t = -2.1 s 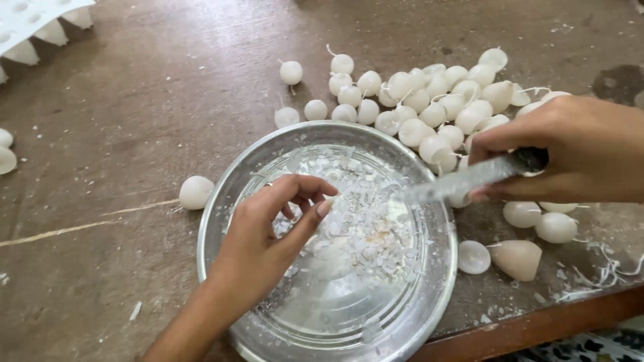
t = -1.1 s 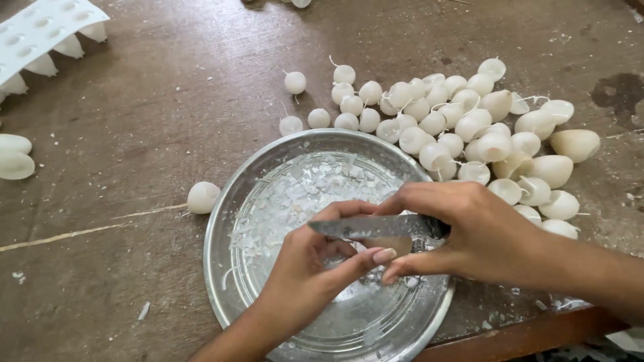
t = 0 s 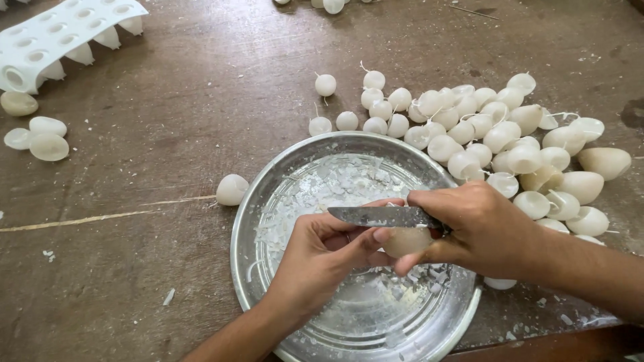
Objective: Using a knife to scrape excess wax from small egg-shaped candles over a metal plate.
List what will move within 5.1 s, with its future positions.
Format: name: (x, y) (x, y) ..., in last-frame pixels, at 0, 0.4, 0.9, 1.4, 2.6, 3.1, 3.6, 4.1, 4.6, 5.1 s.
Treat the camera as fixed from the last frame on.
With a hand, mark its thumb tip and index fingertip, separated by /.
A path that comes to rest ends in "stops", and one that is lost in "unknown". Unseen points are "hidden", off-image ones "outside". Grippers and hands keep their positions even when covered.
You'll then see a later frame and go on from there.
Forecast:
knife with blue and black handle: (428, 217) (425, 214) (419, 222) (414, 216) (418, 206) (420, 220) (420, 215) (416, 215) (418, 213) (427, 196)
beige egg-shaped candle: (406, 238) (401, 232) (398, 230) (390, 222) (397, 226) (399, 227) (392, 221) (386, 216) (384, 213) (400, 218)
left hand: (384, 231)/(400, 217) (379, 227)/(393, 215) (382, 253)/(388, 214) (376, 220)/(383, 210) (373, 218)/(393, 205) (373, 227)/(389, 207) (376, 227)/(391, 203) (369, 211)/(389, 199) (363, 208)/(383, 193) (380, 222)/(392, 184)
right hand: (404, 269)/(411, 226) (399, 263)/(423, 219) (393, 268)/(416, 217) (384, 255)/(416, 211) (398, 255)/(415, 206) (396, 258)/(412, 215) (390, 249)/(416, 208) (387, 239)/(413, 203) (387, 250)/(416, 206) (399, 244)/(412, 190)

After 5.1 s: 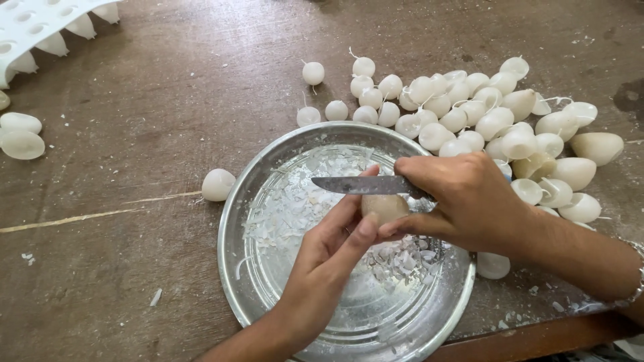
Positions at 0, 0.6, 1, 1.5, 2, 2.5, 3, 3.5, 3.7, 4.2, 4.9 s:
knife with blue and black handle: (413, 186) (412, 193) stops
left hand: (364, 214)/(377, 175) (375, 224)/(386, 208) (374, 220)/(391, 213) (368, 217)/(391, 220) (368, 212)/(383, 191) (381, 233)/(392, 219) (383, 231)/(387, 203) (381, 231)/(383, 217) (383, 228)/(382, 206) (378, 223)/(375, 191) (380, 221)/(394, 220)
right hand: (385, 236)/(399, 180) (390, 240)/(422, 204) (385, 231)/(415, 197) (383, 231)/(415, 197) (387, 233)/(410, 195) (399, 252)/(413, 194) (394, 241)/(408, 195) (391, 233)/(413, 200) (392, 225)/(411, 195) (390, 219)/(404, 186) (397, 225)/(402, 192)

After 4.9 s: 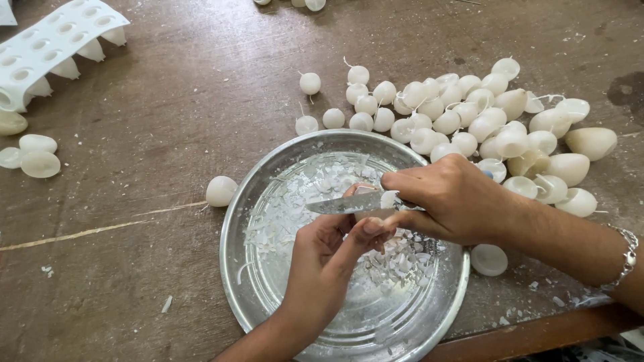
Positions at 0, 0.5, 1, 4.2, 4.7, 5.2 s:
knife with blue and black handle: (401, 198) (397, 201) (411, 177) stops
beige egg-shaped candle: (373, 208) (370, 206) (350, 193) (307, 196) (313, 205) (307, 202)
left hand: (370, 222)/(385, 221) (367, 220)/(386, 225) (352, 210)/(344, 170) (321, 215)/(299, 187) (326, 226)/(308, 185) (318, 220)/(297, 186)
right hand: (387, 225)/(393, 195) (384, 219)/(393, 199) (412, 174)/(410, 186) (565, 135)/(554, 126) unknown

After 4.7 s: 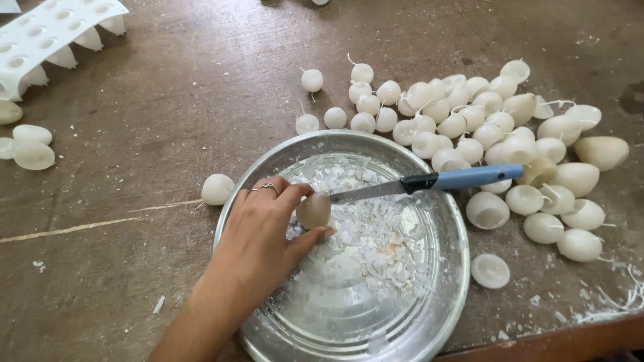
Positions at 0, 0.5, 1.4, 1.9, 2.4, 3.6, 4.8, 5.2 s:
knife with blue and black handle: (423, 182) (423, 182) (423, 182) (430, 192) (443, 169) (430, 215) (422, 223) (421, 222)
beige egg-shaped candle: (313, 211) (307, 207) (306, 207) (333, 215) (362, 223) (399, 245) (389, 242) (387, 238)
left hand: (326, 234)/(308, 189) (319, 227)/(296, 190) (324, 229)/(305, 191) (338, 234)/(333, 194) (353, 238)/(366, 189) (383, 260)/(400, 241) (375, 249)/(395, 228) (376, 251)/(391, 241)

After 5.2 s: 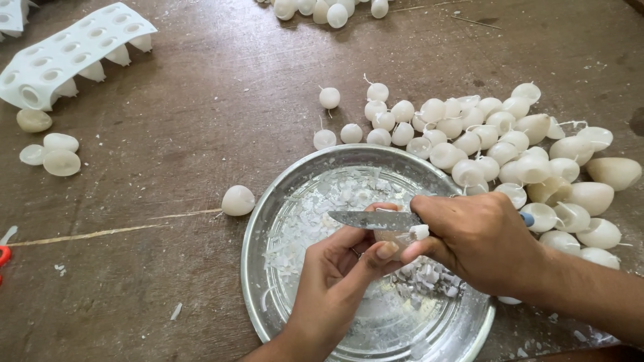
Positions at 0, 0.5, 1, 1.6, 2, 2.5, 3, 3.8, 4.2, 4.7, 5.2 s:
knife with blue and black handle: (427, 221) (417, 227) (445, 218) (432, 224) (428, 224) (426, 223) (424, 227) (428, 230) (428, 234) (430, 235) (423, 226)
beige egg-shaped candle: (395, 236) (377, 226) (394, 227) (406, 249) (409, 245) (403, 239) (398, 235) (399, 238) (398, 240) (400, 242) (396, 238)
left hand: (386, 246)/(399, 240) (384, 245)/(390, 223) (395, 252)/(389, 199) (396, 268)/(402, 238) (401, 261)/(410, 231) (395, 249)/(402, 214) (391, 248)/(399, 223) (386, 245)/(399, 234) (385, 247)/(407, 249) (390, 247)/(404, 226) (399, 262)/(370, 203)
right hand: (405, 252)/(428, 225) (399, 252)/(419, 228) (450, 220)/(444, 221) (417, 290)/(427, 228) (414, 284)/(418, 234) (410, 264)/(416, 234) (409, 257)/(406, 223) (407, 257)/(405, 222) (404, 267)/(409, 223) (414, 256)/(414, 224) (409, 250)/(382, 194)

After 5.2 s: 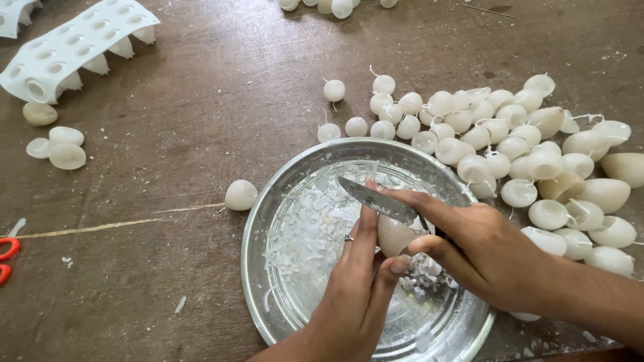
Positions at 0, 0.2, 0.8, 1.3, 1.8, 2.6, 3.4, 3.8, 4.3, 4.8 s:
knife with blue and black handle: (426, 221) (423, 223) (423, 230) (424, 233) (436, 215) (432, 192) (431, 224) (429, 223) (428, 230) (423, 228)
beige egg-shaped candle: (399, 233) (396, 233) (398, 244) (400, 247) (400, 238) (385, 226) (407, 243) (402, 236) (402, 238) (397, 234)
left hand: (400, 257)/(372, 198) (393, 252)/(377, 210) (403, 259)/(395, 242) (403, 252)/(407, 226) (392, 239)/(400, 230) (397, 255)/(384, 200) (405, 266)/(406, 224) (398, 257)/(392, 217) (395, 245)/(411, 241) (392, 239)/(409, 251)
right hand: (411, 245)/(384, 189) (404, 249)/(379, 178) (419, 254)/(375, 195) (418, 251)/(375, 192) (429, 220)/(384, 178) (423, 206)/(400, 180) (418, 282)/(406, 208) (415, 264)/(398, 208) (411, 258)/(397, 208) (409, 251)/(412, 210)

